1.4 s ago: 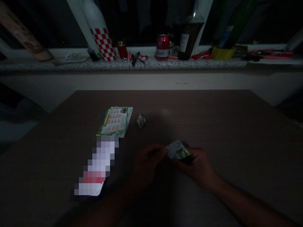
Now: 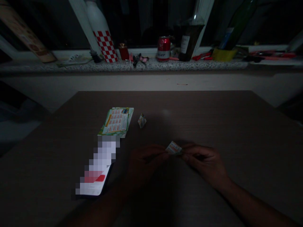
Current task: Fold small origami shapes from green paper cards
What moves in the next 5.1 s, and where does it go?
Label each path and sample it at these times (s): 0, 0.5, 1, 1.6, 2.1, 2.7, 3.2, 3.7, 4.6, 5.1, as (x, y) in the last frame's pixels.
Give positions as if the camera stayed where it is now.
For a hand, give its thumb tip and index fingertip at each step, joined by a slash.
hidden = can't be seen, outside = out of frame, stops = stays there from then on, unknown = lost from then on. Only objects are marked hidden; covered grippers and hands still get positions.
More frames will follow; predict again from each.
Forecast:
green and white printed origami paper: (174, 149) (174, 151) (173, 154) (175, 156) (176, 162) (178, 167) (177, 160) (174, 155) (173, 162) (179, 163)
left hand: (168, 156)/(170, 155) (170, 154)/(165, 160) (172, 156)/(171, 154) (171, 153)/(171, 155) (172, 158)/(172, 161) (173, 162)/(172, 166) (172, 156)/(172, 159) (169, 154)/(169, 157) (169, 156)/(168, 159) (171, 157)/(171, 168)
right hand: (182, 156)/(181, 156) (181, 153)/(184, 159) (178, 155)/(184, 160) (174, 161)/(177, 170) (180, 160)/(184, 177) (186, 155)/(187, 178) (176, 165)/(186, 179) (174, 169)/(184, 179) (177, 164)/(174, 169) (176, 163)/(178, 165)

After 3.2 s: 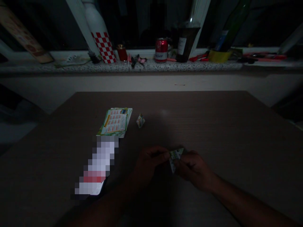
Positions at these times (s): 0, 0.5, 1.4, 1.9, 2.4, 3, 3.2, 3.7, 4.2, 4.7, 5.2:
green and white printed origami paper: (175, 158) (172, 153) (171, 159) (177, 160) (179, 161) (174, 160) (174, 160) (172, 173) (173, 172) (175, 168) (175, 163)
left hand: (170, 154)/(170, 157) (167, 152)/(167, 155) (167, 154)/(166, 157) (169, 155)/(169, 165) (170, 155)/(168, 167) (170, 156)/(169, 163) (170, 157)/(169, 164) (172, 156)/(168, 167) (172, 154)/(169, 166) (173, 154)/(167, 168) (173, 153)/(167, 169)
right hand: (174, 162)/(184, 176) (172, 166)/(182, 175) (175, 161)/(172, 166) (173, 160)/(176, 163) (174, 159)/(178, 164) (174, 159)/(179, 169) (175, 158)/(177, 165) (171, 166)/(182, 176) (172, 165)/(182, 175) (175, 159)/(183, 172) (175, 156)/(179, 171)

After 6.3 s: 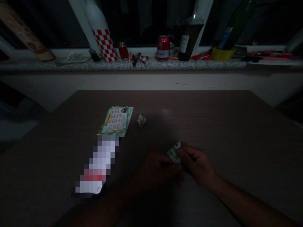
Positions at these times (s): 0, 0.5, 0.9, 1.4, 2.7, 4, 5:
green and white printed origami paper: (175, 153) (174, 152) (171, 150) (171, 151) (174, 152) (182, 165) (173, 153)
left hand: (183, 167)/(182, 181) (172, 162)/(168, 168) (166, 151)/(163, 159) (173, 158)/(168, 150) (173, 158)/(174, 156) (178, 161)/(178, 161) (168, 161)/(174, 157)
right hand: (178, 151)/(179, 164) (179, 154)/(179, 154) (175, 157)/(174, 149) (176, 156)/(175, 150) (178, 156)/(177, 154) (179, 162)/(174, 151) (178, 162)/(174, 159)

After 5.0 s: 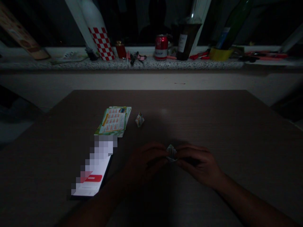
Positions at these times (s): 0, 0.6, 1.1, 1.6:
left hand: (167, 162)/(173, 157) (171, 161)/(169, 151) (167, 152)/(169, 153) (168, 154)/(171, 152)
right hand: (177, 163)/(173, 160) (175, 159)/(175, 157) (172, 159)/(171, 157) (174, 156)/(173, 156)

